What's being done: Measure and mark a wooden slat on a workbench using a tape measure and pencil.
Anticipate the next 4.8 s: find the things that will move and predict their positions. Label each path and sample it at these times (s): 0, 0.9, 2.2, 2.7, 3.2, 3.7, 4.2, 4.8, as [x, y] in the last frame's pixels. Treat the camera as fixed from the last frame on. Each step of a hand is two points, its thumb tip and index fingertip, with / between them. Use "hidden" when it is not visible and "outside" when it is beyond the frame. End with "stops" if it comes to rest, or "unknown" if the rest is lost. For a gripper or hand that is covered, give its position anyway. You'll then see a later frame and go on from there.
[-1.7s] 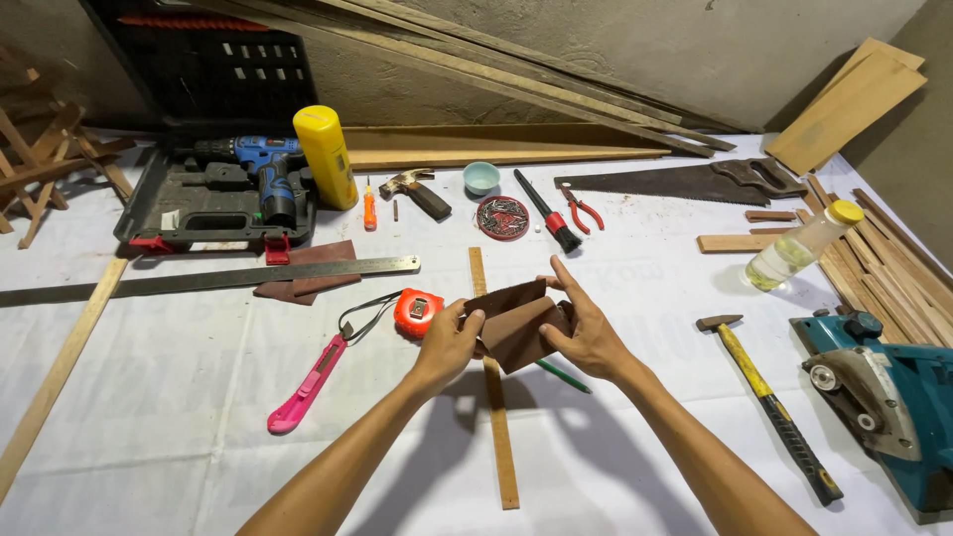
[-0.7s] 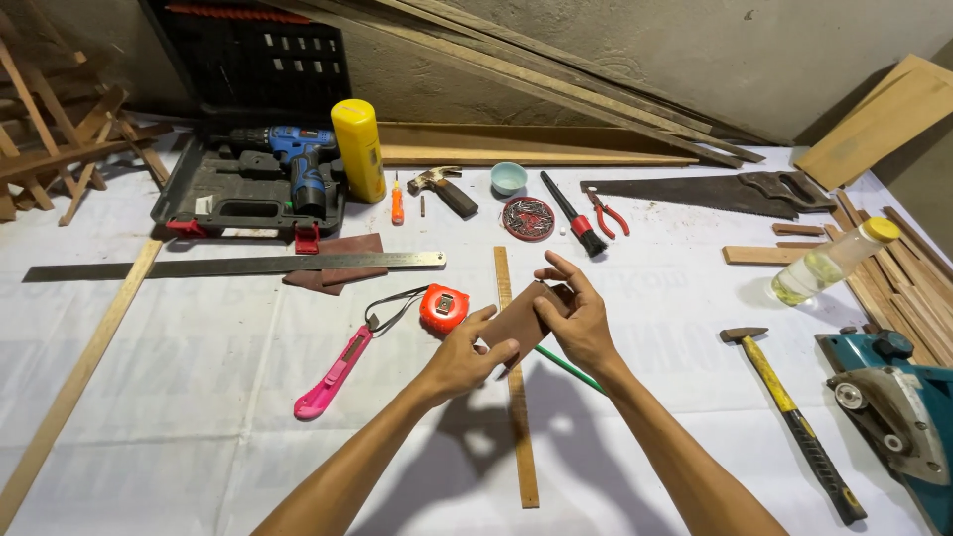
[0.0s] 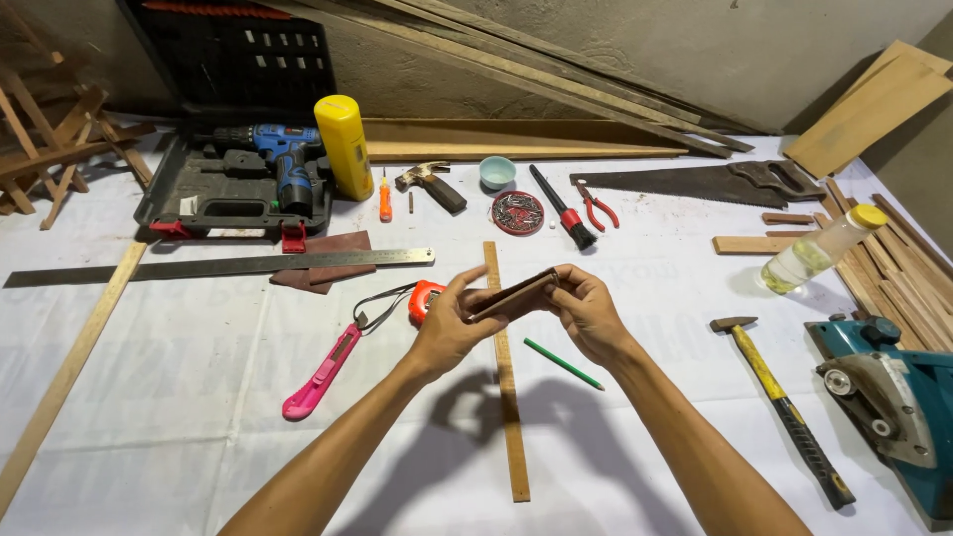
folded brown sandpaper: [511, 298] [496, 358] [489, 279] [497, 353] [487, 277] [496, 336] [493, 320] [490, 283]
left hand: [504, 320]/[490, 270] [511, 389]/[506, 344] [499, 302]/[496, 268] [506, 384]/[504, 341] [496, 305]/[494, 266] [511, 379]/[506, 328] [500, 350]/[500, 307] [501, 314]/[499, 274]
right hand: [547, 287]/[540, 280] [519, 372]/[508, 327] [507, 388]/[520, 300] [508, 384]/[509, 305] [503, 388]/[514, 304] [508, 391]/[512, 302] [505, 388]/[514, 301] [507, 387]/[521, 299]

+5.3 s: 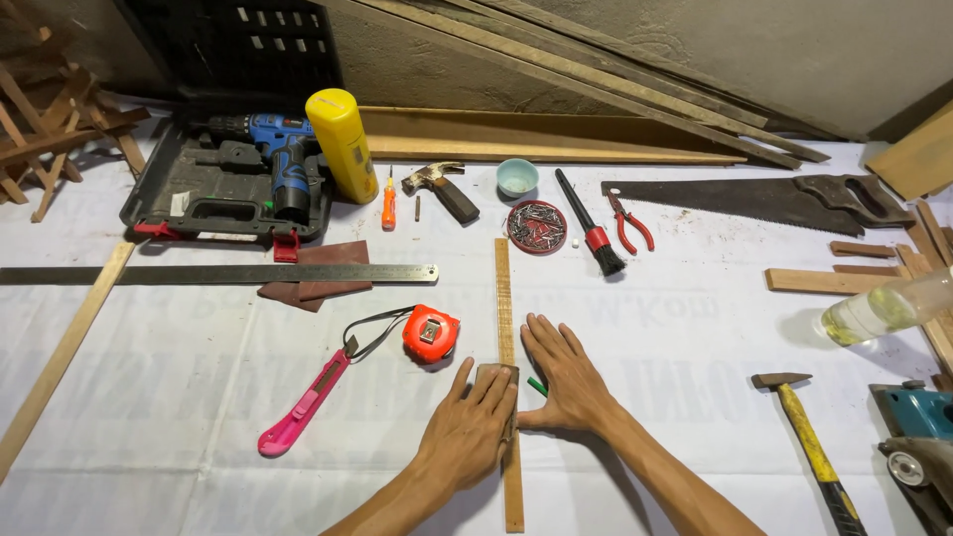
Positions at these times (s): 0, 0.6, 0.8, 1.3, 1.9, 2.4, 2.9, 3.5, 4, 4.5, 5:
folded brown sandpaper: [499, 392] [501, 277] [502, 288] [498, 398] [508, 295] [508, 329] [498, 370] [503, 275] [505, 352] [501, 343] [502, 291]
left hand: [508, 433]/[508, 383] [508, 311]/[510, 270] [507, 323]/[511, 282] [506, 443]/[511, 391] [515, 327]/[520, 291] [515, 360]/[520, 318] [509, 415]/[510, 363] [509, 302]/[512, 270] [508, 391]/[515, 345] [509, 373]/[508, 331] [509, 321]/[512, 279]
right hand: [511, 424]/[528, 324] [505, 420]/[531, 322] [506, 421]/[533, 323] [512, 420]/[529, 321] [506, 421]/[534, 319] [508, 418]/[536, 318] [511, 419]/[519, 329] [508, 419]/[526, 325] [511, 421]/[533, 323] [524, 370]/[518, 303] [517, 383]/[526, 279]

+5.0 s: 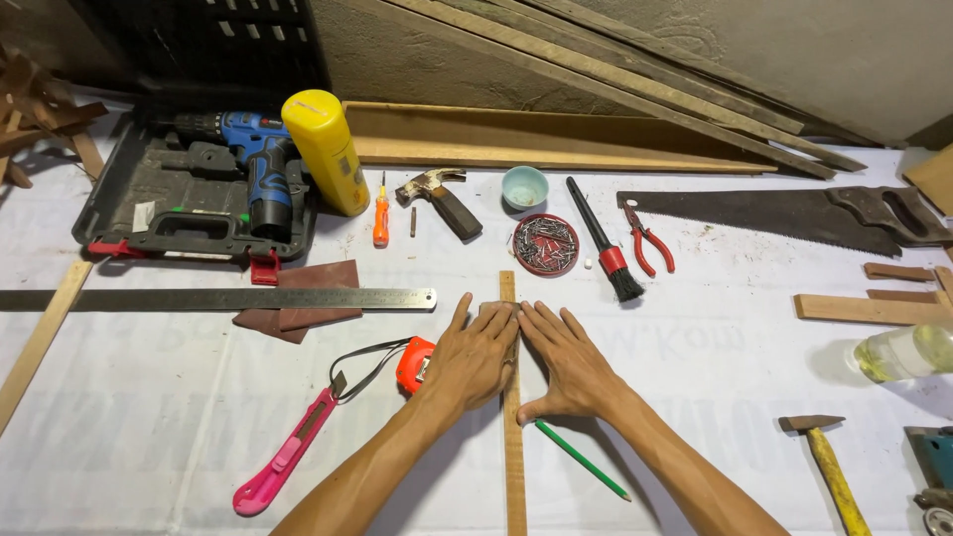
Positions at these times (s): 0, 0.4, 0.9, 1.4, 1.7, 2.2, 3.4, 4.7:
folded brown sandpaper: [500, 328] [500, 365] [521, 381] [607, 418] [625, 431] [639, 445] stops
short thin wooden slat: [512, 412] [512, 412] [512, 412] [512, 412] [512, 412] [502, 427] [516, 428] [471, 414]
left hand: [508, 362]/[511, 314] [506, 405]/[510, 357] [520, 398]/[527, 373] [604, 422]/[595, 411] [617, 424]/[613, 388] [516, 407]/[485, 377] [526, 449]/[533, 402] [474, 437]/[485, 408]
right hand: [517, 435]/[527, 313] [513, 429]/[522, 328] [541, 420]/[547, 349] [628, 453]/[630, 403] [649, 460]/[654, 402] [541, 435]/[532, 385] [557, 442]/[555, 400] [534, 471]/[535, 427]

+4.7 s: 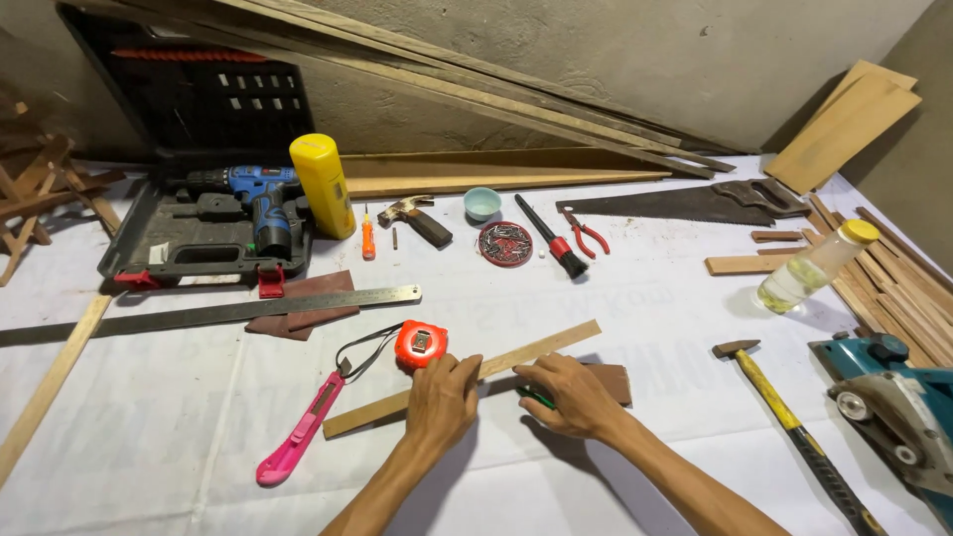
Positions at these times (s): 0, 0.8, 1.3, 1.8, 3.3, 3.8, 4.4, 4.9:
folded brown sandpaper: [608, 384] [608, 384] [608, 384] [608, 384] [608, 384] [608, 384] [590, 374] [559, 340]
short thin wooden slat: [465, 378] [477, 383] [478, 384] [486, 380] [466, 415] [483, 408] stops
left hand: [470, 386]/[476, 360] [482, 387]/[485, 367] [482, 388]/[484, 370] [488, 385]/[491, 369] [483, 439]/[461, 413] [503, 443]/[490, 421] [545, 387]/[541, 365] [555, 354]/[547, 332]
right hand: [524, 405]/[520, 371] [524, 401]/[532, 383] [528, 400]/[536, 393] [523, 393]/[526, 367] [494, 425]/[472, 392] [507, 431]/[497, 395] [610, 402]/[593, 350] [567, 369]/[565, 319]

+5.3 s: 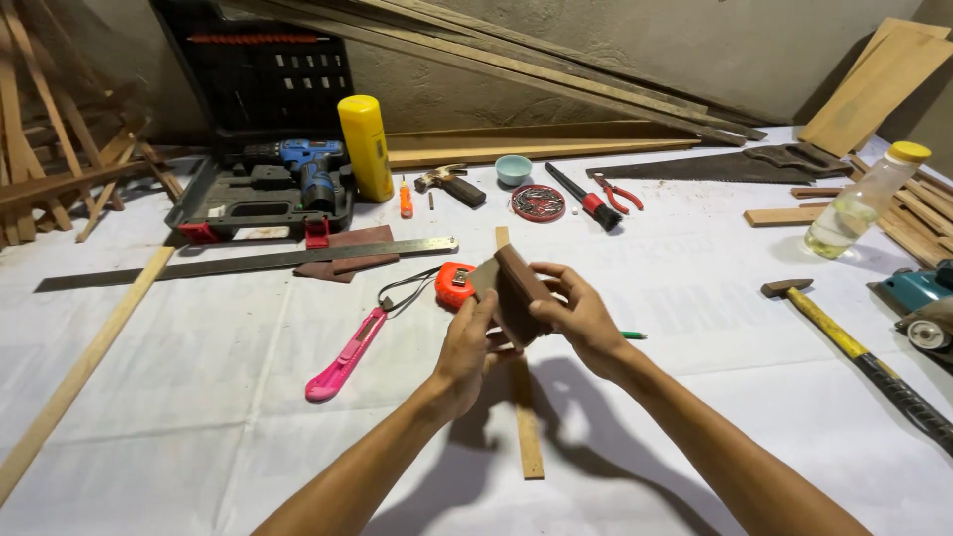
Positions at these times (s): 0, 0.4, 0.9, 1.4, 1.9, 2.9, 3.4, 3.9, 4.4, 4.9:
folded brown sandpaper: [509, 296] [443, 322] [489, 359] [515, 347] [516, 369] [507, 317] [518, 375] [510, 321] [520, 365] [516, 326]
left hand: [489, 293]/[507, 297] [465, 335]/[451, 296] [471, 359]/[476, 337] [517, 347]/[508, 337] [523, 375]/[512, 367] [523, 331]/[510, 318] [522, 396]/[511, 360] [542, 353]/[513, 298] [544, 414]/[521, 346] [543, 355]/[514, 300]
right hand: [534, 306]/[530, 269] [462, 376]/[445, 305] [522, 410]/[514, 328] [521, 407]/[519, 316] [526, 414]/[521, 307] [520, 398]/[524, 304] [524, 396]/[525, 309] [519, 401]/[530, 291] [525, 395]/[526, 301] [522, 398]/[531, 291]

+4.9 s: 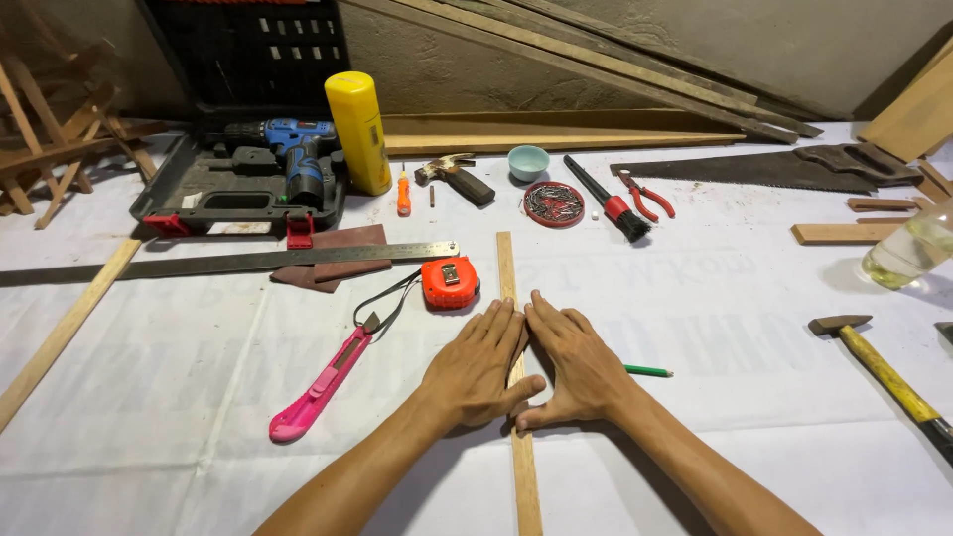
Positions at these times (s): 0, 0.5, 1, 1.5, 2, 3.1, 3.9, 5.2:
folded brown sandpaper: [515, 342] [521, 376] [516, 347] [514, 324] [522, 420] [523, 393] [508, 398] [511, 404]
left hand: [544, 381]/[515, 312] [540, 432]/[525, 353] [541, 393]/[513, 319] [548, 358]/[515, 293] [513, 456]/[528, 407] [510, 425]/[540, 396] [506, 445]/[528, 412] [511, 441]/[527, 410]
right hand: [517, 428]/[534, 303] [523, 417]/[529, 318] [518, 428]/[534, 305] [517, 430]/[532, 301] [541, 413]/[534, 357] [544, 418]/[537, 337] [534, 415]/[526, 340] [531, 433]/[530, 329]

